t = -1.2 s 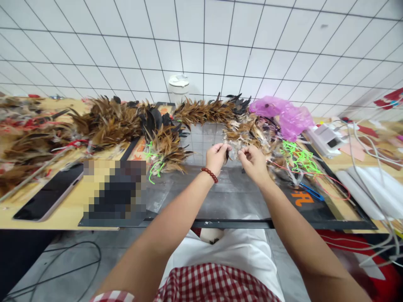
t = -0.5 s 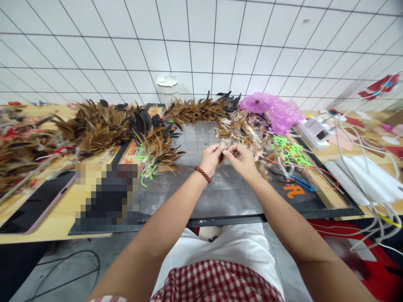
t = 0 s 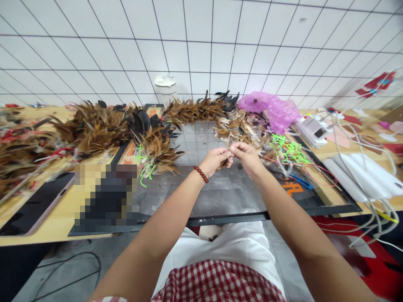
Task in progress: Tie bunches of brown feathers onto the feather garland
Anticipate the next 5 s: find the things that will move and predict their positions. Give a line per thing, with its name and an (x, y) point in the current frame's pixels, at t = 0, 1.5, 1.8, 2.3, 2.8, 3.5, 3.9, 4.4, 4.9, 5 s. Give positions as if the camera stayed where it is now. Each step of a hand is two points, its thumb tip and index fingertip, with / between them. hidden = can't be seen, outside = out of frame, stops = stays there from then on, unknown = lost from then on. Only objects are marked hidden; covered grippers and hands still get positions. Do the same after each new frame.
small bunch of brown feathers: (227, 157) (219, 153) (217, 154) (214, 152) (223, 155) (221, 156) (225, 158) (227, 158) (214, 149) (213, 148)
left hand: (235, 152)/(233, 157) (224, 142)/(223, 148) (221, 141)/(221, 145) (215, 139)/(214, 144) (228, 147)/(226, 151) (227, 144)/(225, 150) (234, 151)/(231, 159) (235, 153)/(232, 157) (219, 139)/(218, 145) (217, 138)/(216, 144)
right hand: (231, 149)/(231, 152) (238, 144)/(238, 141) (227, 157)/(221, 155) (230, 153)/(228, 154) (227, 150)/(226, 146) (234, 147)/(233, 151) (234, 148)/(232, 152) (233, 147)/(231, 148) (235, 152)/(226, 148) (236, 156)/(225, 152)

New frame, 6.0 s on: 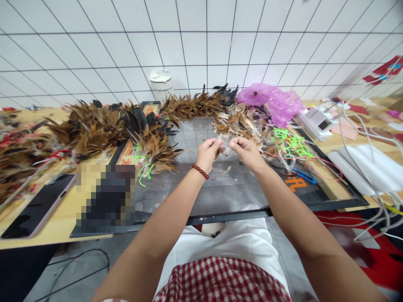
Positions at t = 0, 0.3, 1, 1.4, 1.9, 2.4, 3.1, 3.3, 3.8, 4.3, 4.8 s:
small bunch of brown feathers: (219, 148) (224, 151) (206, 139) (206, 144) (209, 143) (216, 149) (221, 151) (222, 153) (223, 154) (219, 151) (221, 153)
left hand: (222, 137)/(222, 143) (232, 143)/(230, 150) (209, 130)/(210, 134) (208, 131)/(208, 137) (212, 134)/(212, 138) (220, 137)/(219, 141) (228, 142)/(227, 146) (230, 144)/(227, 149) (233, 148)/(230, 153) (226, 140)/(225, 145) (229, 141)/(226, 146)
right hand: (229, 143)/(229, 148) (231, 141)/(231, 145) (226, 148)/(224, 146) (228, 148)/(227, 149) (225, 146)/(225, 146) (224, 143)/(224, 143) (227, 141)/(227, 145) (227, 141)/(227, 143) (229, 142)/(228, 147) (239, 156)/(240, 155) (237, 140)/(232, 141)

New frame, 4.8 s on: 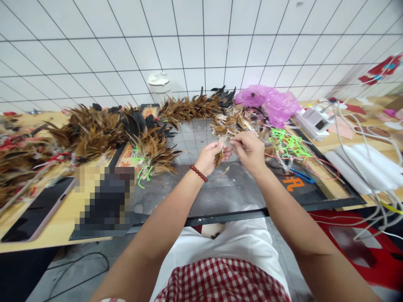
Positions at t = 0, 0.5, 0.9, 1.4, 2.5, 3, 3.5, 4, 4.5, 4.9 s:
small bunch of brown feathers: (220, 154) (217, 151) (225, 153) (221, 151) (219, 152) (221, 148) (222, 153) (224, 156) (213, 151) (211, 149)
left hand: (227, 142)/(225, 147) (221, 139)/(220, 145) (231, 148)/(230, 152) (226, 143)/(226, 146) (224, 140)/(222, 147) (226, 142)/(223, 149) (229, 145)/(226, 153) (232, 148)/(230, 154) (216, 137)/(217, 143) (213, 135)/(214, 141)
right hand: (235, 141)/(230, 142) (229, 141)/(228, 140) (228, 145)/(231, 150) (225, 145)/(229, 147) (218, 154)/(223, 165) (227, 143)/(227, 145) (227, 144)/(228, 145) (228, 145)/(225, 147) (245, 152)/(244, 146) (234, 150)/(229, 146)

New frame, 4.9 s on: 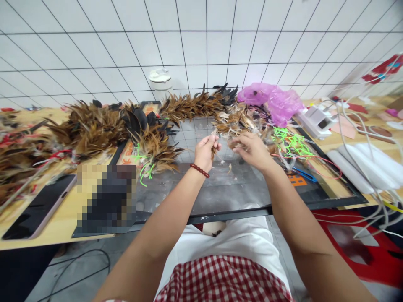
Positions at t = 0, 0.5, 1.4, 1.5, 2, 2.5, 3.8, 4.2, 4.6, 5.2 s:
small bunch of brown feathers: (214, 148) (217, 147) (226, 150) (227, 150) (230, 153) (216, 147) (226, 149) (230, 148) (214, 142) (216, 144)
left hand: (216, 133)/(217, 139) (221, 136)/(221, 141) (232, 142)/(231, 148) (233, 143)/(231, 149) (238, 148)/(236, 154) (219, 135)/(220, 142) (232, 140)/(229, 148) (237, 144)/(235, 150) (216, 133)/(217, 142) (219, 135)/(220, 143)
right hand: (237, 149)/(232, 144) (235, 152)/(230, 155) (234, 143)/(232, 135) (232, 146)/(228, 139) (234, 144)/(235, 146) (237, 157)/(238, 157) (232, 139)/(228, 138) (232, 140)/(232, 143) (228, 156)/(228, 153) (239, 136)/(241, 139)

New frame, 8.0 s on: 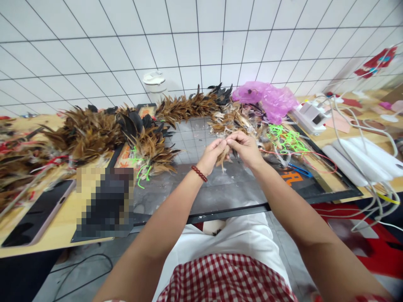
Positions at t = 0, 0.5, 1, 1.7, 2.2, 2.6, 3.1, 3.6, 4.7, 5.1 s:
small bunch of brown feathers: (224, 151) (222, 148) (223, 146) (222, 147) (225, 151) (224, 152) (222, 152) (222, 151) (210, 143) (217, 147)
left hand: (229, 142)/(230, 147) (225, 140)/(225, 149) (225, 139)/(225, 147) (226, 141)/(225, 150) (230, 145)/(229, 154) (226, 149)/(223, 157) (224, 148)/(226, 153) (225, 149)/(225, 157) (211, 136)/(213, 141) (218, 142)/(221, 147)
right hand: (227, 141)/(226, 143) (233, 134)/(231, 133) (228, 140)/(222, 129) (225, 142)/(221, 135) (227, 144)/(225, 144) (226, 147)/(223, 147) (226, 147)/(222, 144) (224, 148)/(223, 148) (231, 164)/(230, 157) (231, 153)/(227, 155)

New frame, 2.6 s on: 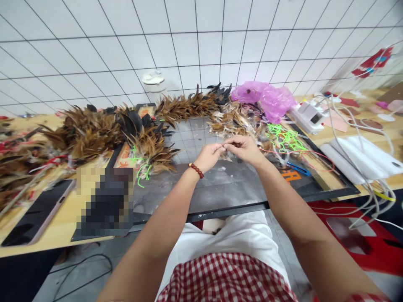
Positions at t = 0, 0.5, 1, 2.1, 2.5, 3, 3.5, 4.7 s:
small bunch of brown feathers: (223, 151) (222, 151) (221, 150) (209, 142) (217, 146) (221, 146) (219, 143) (208, 142)
left hand: (226, 148)/(222, 157) (223, 147)/(225, 153) (224, 148)/(224, 156) (210, 135)/(212, 140) (218, 141)/(220, 146) (222, 144)/(222, 151) (222, 140)/(222, 147) (211, 132)/(212, 141)
right hand: (225, 146)/(222, 147) (225, 146)/(221, 144) (223, 147)/(222, 147) (230, 163)/(229, 156) (230, 152)/(226, 154) (228, 148)/(227, 149) (232, 139)/(226, 136) (228, 147)/(226, 144)

